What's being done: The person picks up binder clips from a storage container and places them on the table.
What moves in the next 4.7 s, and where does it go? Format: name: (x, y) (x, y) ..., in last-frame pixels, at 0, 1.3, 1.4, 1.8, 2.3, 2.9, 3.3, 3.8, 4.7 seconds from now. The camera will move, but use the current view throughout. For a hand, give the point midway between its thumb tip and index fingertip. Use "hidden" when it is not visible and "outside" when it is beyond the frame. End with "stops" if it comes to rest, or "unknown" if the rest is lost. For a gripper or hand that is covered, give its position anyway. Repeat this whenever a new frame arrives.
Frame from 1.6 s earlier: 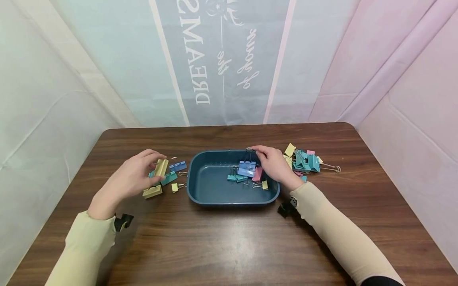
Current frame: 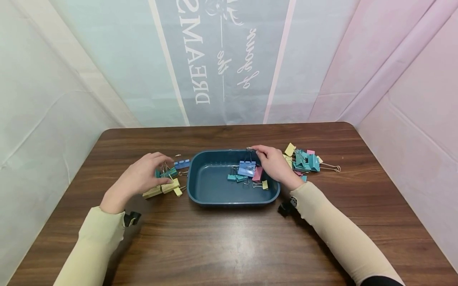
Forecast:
small teal binder clip: (232, 178) (232, 178) (231, 178) (231, 180) (225, 178) (197, 170) (168, 175) (167, 184) hidden
left hand: (174, 174) (237, 180) (236, 180) (234, 182) (226, 181) (196, 175) (168, 180) (166, 187) (192, 177)

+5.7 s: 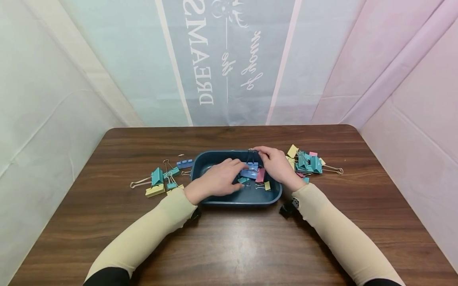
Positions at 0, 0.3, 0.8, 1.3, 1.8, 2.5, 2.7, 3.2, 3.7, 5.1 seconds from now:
blue binder clip: (248, 174) (249, 177) (251, 179) (250, 182) (248, 180) (209, 167) (192, 166) (179, 172) (180, 178) (179, 178)
left hand: (250, 178) (254, 181) (249, 182) (248, 187) (248, 184) (208, 170) (190, 168) (178, 173) (180, 176) (246, 191)

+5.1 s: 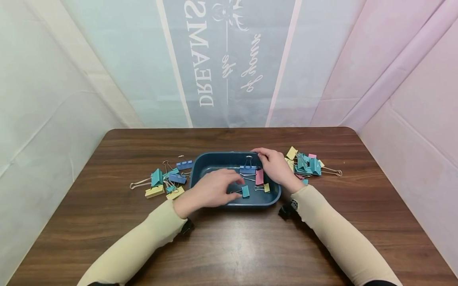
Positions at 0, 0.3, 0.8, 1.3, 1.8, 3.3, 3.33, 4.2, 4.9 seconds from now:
small teal binder clip: (245, 191) (245, 191) (245, 191) (242, 189) (210, 171) hidden hidden hidden hidden
left hand: (246, 192) (253, 193) (252, 194) (248, 192) (215, 175) (182, 166) (184, 166) (241, 161) (252, 172)

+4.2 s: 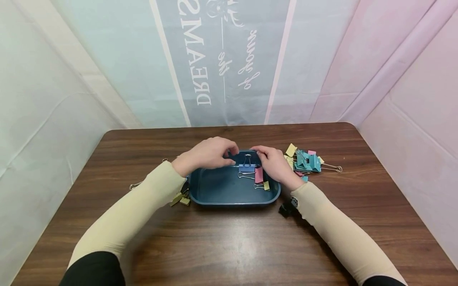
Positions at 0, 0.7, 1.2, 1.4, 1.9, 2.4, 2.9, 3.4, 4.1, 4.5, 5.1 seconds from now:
blue binder clip: (247, 168) (249, 169) (249, 171) (249, 171) (241, 159) (202, 155) (179, 165) (183, 172) stops
left hand: (239, 159) (251, 171) (250, 172) (249, 171) (241, 157) (200, 155) (176, 166) (181, 172) (173, 160) (209, 165) (257, 183)

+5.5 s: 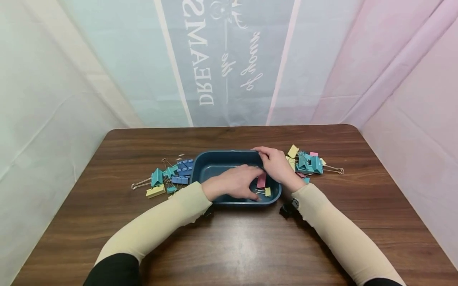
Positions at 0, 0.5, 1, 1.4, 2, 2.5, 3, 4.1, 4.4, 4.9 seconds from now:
pink binder clip: (261, 181) (256, 186) (255, 185) (250, 173) (204, 157) (176, 165) (174, 168) (179, 170) stops
left hand: (267, 188) (263, 191) (260, 190) (254, 179) (206, 160) (178, 168) (175, 170) (224, 179) (249, 190) (269, 200)

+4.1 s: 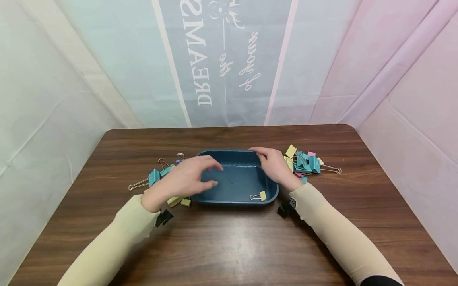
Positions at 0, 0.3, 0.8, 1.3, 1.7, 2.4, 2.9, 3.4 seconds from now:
small yellow binder clip: (263, 195) (263, 195) (263, 195) (258, 197) (247, 191) (226, 179) (196, 180) (169, 181)
left hand: (222, 178) (247, 190) (267, 200) (263, 202) (262, 200) (230, 178) (172, 172) (168, 180)

